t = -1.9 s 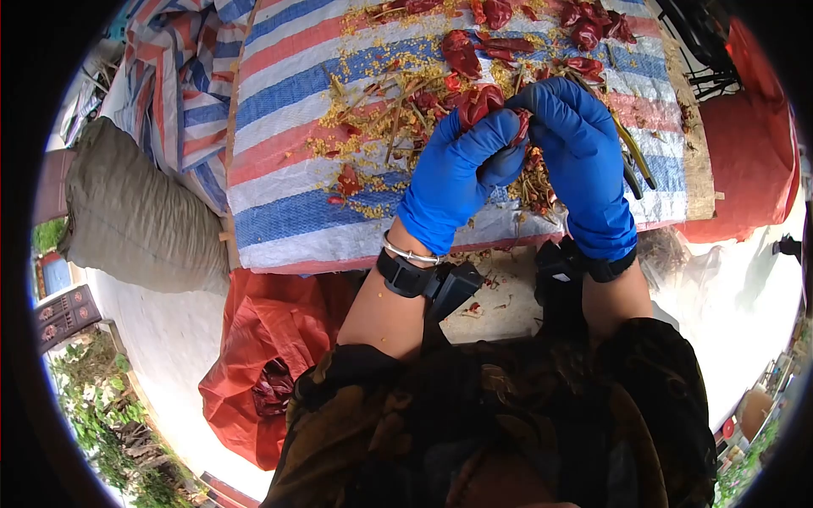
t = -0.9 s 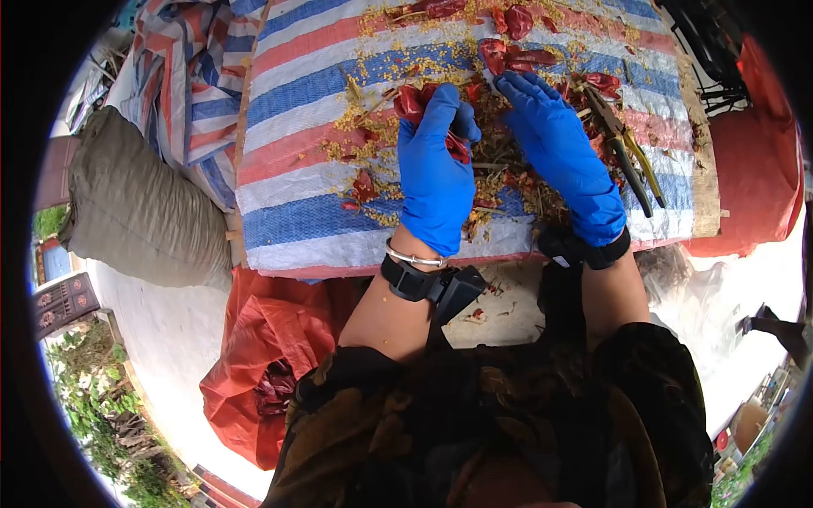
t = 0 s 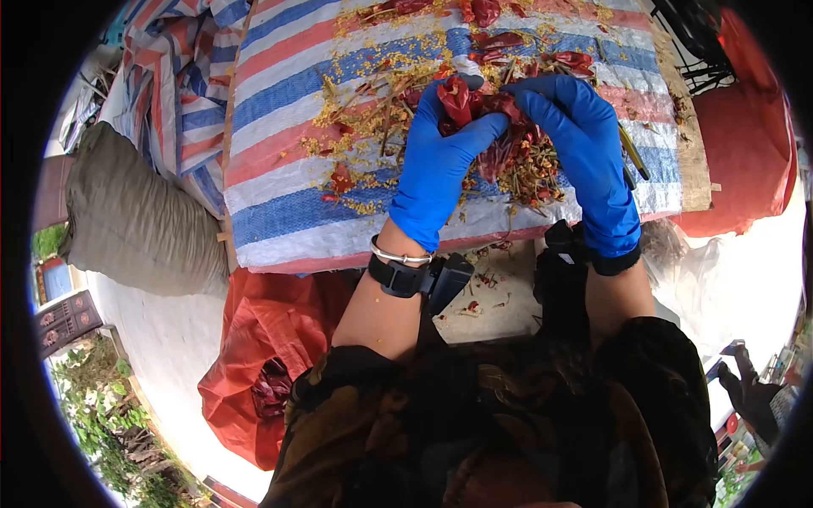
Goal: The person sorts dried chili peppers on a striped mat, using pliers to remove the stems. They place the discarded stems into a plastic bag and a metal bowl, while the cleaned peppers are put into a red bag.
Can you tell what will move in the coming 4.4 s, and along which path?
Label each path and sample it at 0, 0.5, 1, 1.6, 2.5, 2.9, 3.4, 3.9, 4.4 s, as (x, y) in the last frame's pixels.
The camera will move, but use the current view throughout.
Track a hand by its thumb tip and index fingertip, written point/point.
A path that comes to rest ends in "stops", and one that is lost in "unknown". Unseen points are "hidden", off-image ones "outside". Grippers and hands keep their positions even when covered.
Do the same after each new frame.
bunch of dried red chili peppers: (459, 102) (457, 112) (453, 100) (411, 78) (416, 97) (417, 108) (425, 109) (489, 130) (492, 133)
large dried red chili pepper: (500, 133) (494, 156) (494, 136) (455, 99) (458, 135) (474, 146) (494, 142) (540, 177) (534, 187)
slender dark red chili pepper: (500, 39) (500, 39) (500, 39) (500, 39) (486, 80) (498, 118) (507, 118) (521, 131) (520, 139)
left hand: (499, 120)/(481, 90) (503, 134)/(486, 103) (497, 111)/(480, 91) (447, 75)/(434, 64) (448, 95)/(450, 77) (459, 104)/(444, 90) (461, 104)/(447, 86) (524, 148)/(511, 118) (538, 154)/(516, 123)
right hand: (530, 99)/(524, 86) (531, 89)/(514, 100) (534, 77)/(522, 76) (511, 74)/(495, 33) (511, 81)/(494, 57) (528, 111)/(511, 85) (534, 129)/(524, 120) (554, 116)/(540, 119) (544, 124)/(534, 114)

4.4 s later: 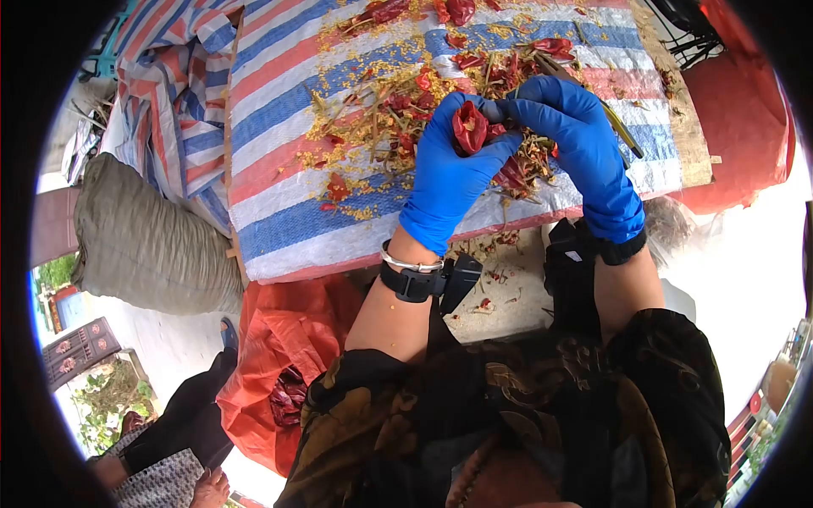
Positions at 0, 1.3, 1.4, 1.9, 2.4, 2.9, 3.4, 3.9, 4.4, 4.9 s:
bunch of dried red chili peppers: (470, 127) (412, 159) (393, 183) (298, 418) (289, 410) hidden hidden hidden hidden hidden
large dried red chili pepper: (511, 174) (483, 182) (467, 202) (317, 412) hidden hidden hidden hidden hidden hidden
slender dark red chili pepper: (498, 130) (446, 150) (430, 171) hidden hidden hidden hidden hidden hidden hidden
yellow and black pliers: (615, 122) (615, 122) (615, 122) (615, 122) (615, 122) (615, 122) (586, 103) (632, 49) (631, 57) (631, 57)
pile of chili stems and scraps: (528, 160) (528, 160) (528, 160) (528, 160) (528, 160) (528, 160) (528, 160) (528, 160) (518, 138) (492, 146)
left hand: (518, 142)/(493, 114) (457, 160)/(427, 139) (437, 178)/(406, 158) (306, 417)/(289, 403) (307, 415)/(284, 402) (291, 439)/(263, 434) (374, 181)/(325, 148) (442, 119)/(374, 87) (485, 115)/(414, 81) (478, 83)/(485, 66)
right hand: (521, 112)/(510, 103) (547, 135)/(542, 101) (558, 146)/(551, 116) (664, 270)/(654, 236) (597, 316)/(590, 298) (630, 255)/(645, 208) (610, 128)/(610, 121) (654, 66)/(653, 68) (568, 133)/(586, 83) (504, 93)/(494, 62)

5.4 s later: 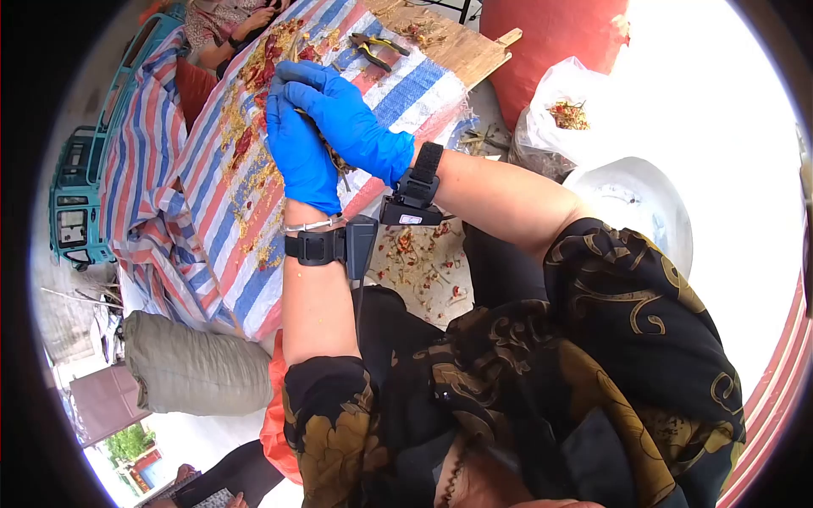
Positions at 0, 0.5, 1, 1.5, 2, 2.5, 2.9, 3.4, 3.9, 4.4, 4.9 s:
pile of chili stems and scraps: (318, 130) (576, 100) (556, 124) stops
handful of chili scraps and seeds: hidden hidden hidden hidden (307, 164) (307, 164) (307, 164) (300, 175) (289, 198) (285, 195) (386, 66)
left hand: (293, 89)/(299, 68) (599, 57)/(601, 52) (564, 76)/(577, 89) (531, 82)/(530, 76) (343, 197)/(278, 196) (324, 186)/(266, 187) (315, 181)/(259, 187) (269, 186)/(244, 195) (234, 221)/(244, 201) (242, 215)/(253, 199) (255, 218)/(260, 204)
right hand: (291, 90)/(286, 71) (612, 65)/(598, 49) (591, 142)/(598, 108) (600, 96)/(585, 75) (353, 154)/(346, 122) (289, 157)/(281, 127) (272, 161)/(259, 153) (293, 163)/(288, 145) (302, 215)/(265, 193) (287, 206)/(282, 197) (362, 44)/(354, 57)

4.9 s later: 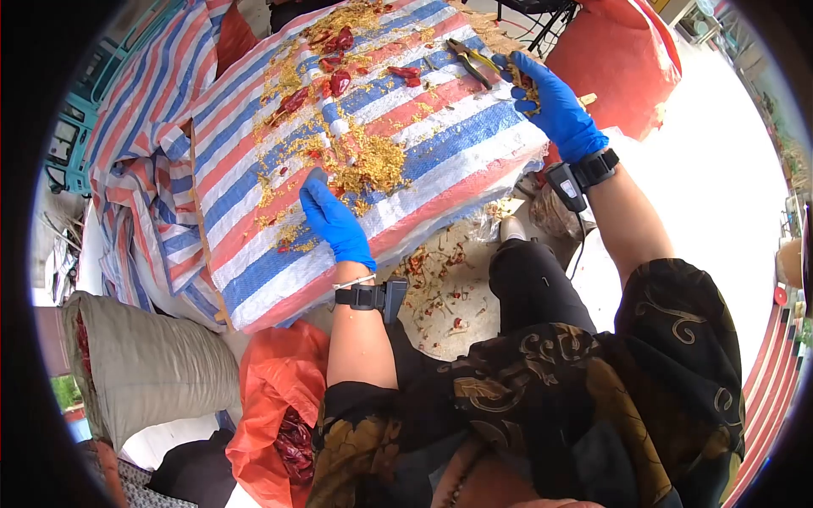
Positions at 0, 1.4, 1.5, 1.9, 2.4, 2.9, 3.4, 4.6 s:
yellow and black pliers: (470, 60) (470, 60) (470, 60) (470, 60) (466, 56) (524, 72) (538, 86) (538, 86)
handful of chili scraps and seeds: (525, 86) hidden hidden (596, 189) stops
left hand: (311, 184)/(316, 171) (333, 176)/(333, 167) (333, 179)/(335, 171) (362, 185)/(356, 178) (378, 185)/(363, 175) (361, 202)/(347, 193) (303, 402)/(290, 389) (391, 338)/(362, 318)
right hand: (521, 57)/(502, 63) (534, 77)/(527, 68) (553, 80)/(546, 70) (602, 160)/(597, 141) (472, 77)/(479, 55) (528, 94)/(535, 76) (583, 158)/(581, 136) (415, 85)/(405, 69)

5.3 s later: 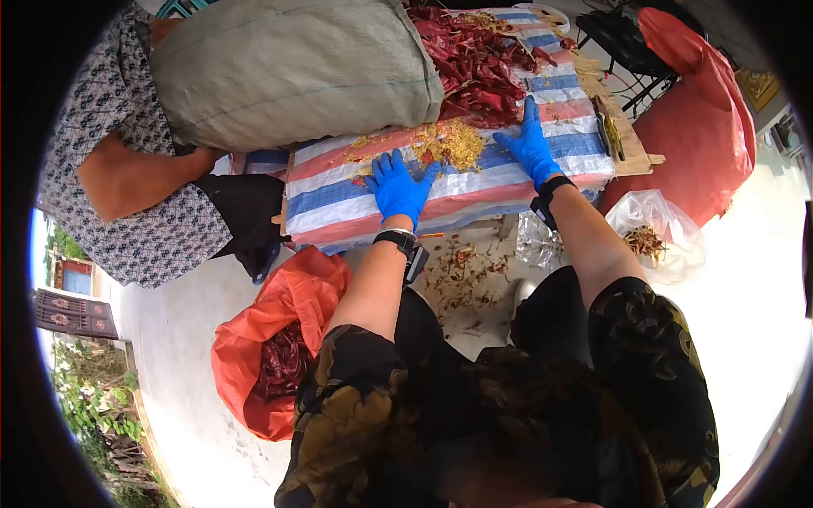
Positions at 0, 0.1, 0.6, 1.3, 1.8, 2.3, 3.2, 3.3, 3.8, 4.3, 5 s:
long thin dry twig: hidden hidden hidden hidden hidden (423, 62) (423, 62) (423, 62) (451, 74) (656, 158) (672, 253)
heap of dried red chili peppers: (473, 66) (473, 66) (473, 66) (473, 66) (473, 66) (473, 66) (431, 75) (430, 77) (434, 81) (434, 81) (447, 107)
left hand: (435, 168)/(391, 151) (438, 167)/(395, 150) (440, 168)/(402, 150) (432, 155)/(381, 145) (431, 154)/(372, 145) (429, 154)/(370, 145) (424, 153)/(372, 143) (425, 153)/(373, 142) (427, 154)/(375, 142) (429, 153)/(379, 141) (423, 156)/(387, 155)
right hand: (496, 134)/(526, 96) (493, 137)/(527, 96) (488, 140)/(518, 98) (495, 137)/(510, 104) (499, 136)/(524, 99) (473, 127)/(512, 68) (443, 120)/(435, 84) (450, 96)/(447, 63) (505, 80)/(509, 79) (689, 181)/(690, 176) (551, 202)/(546, 181)

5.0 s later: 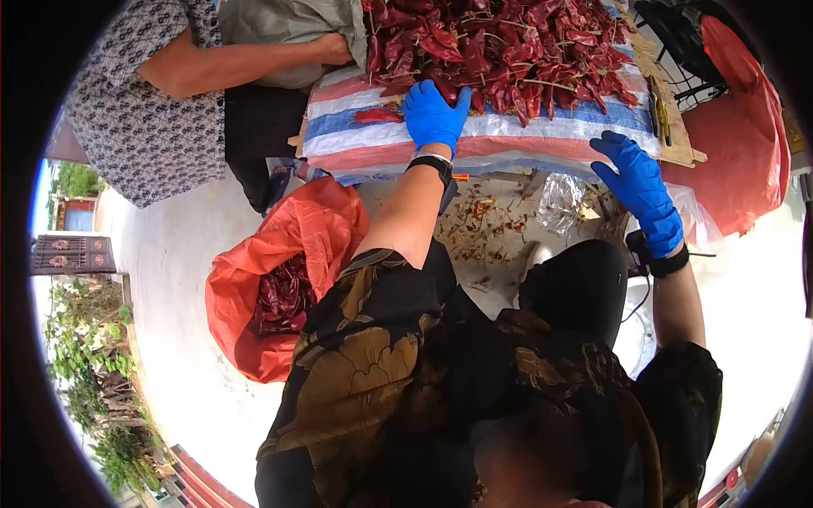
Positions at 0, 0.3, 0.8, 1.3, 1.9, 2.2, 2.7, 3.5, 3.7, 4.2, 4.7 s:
heap of dried red chili peppers: (495, 51) (485, 31) (492, 25) hidden hidden hidden hidden hidden hidden hidden hidden
glossy dried red chili pepper: hidden hidden (475, 120) (475, 120) (516, 188) (498, 216) (467, 247) stops
left hand: (467, 92)/(427, 85) (457, 97)/(408, 74) (458, 104)/(407, 61) (447, 117)/(411, 73) (433, 109)/(404, 76) (437, 111)/(413, 74) (438, 116)/(424, 82) unknown
right hand: (599, 166)/(598, 144) (526, 118)/(530, 62) (513, 102)/(514, 54) (524, 109)/(535, 64) (475, 202)/(462, 191) (506, 223)/(499, 215) (510, 222)/(502, 209) (492, 241)/(488, 232) (489, 239)/(491, 233) (498, 243)/(497, 243) (491, 245)/(483, 241)

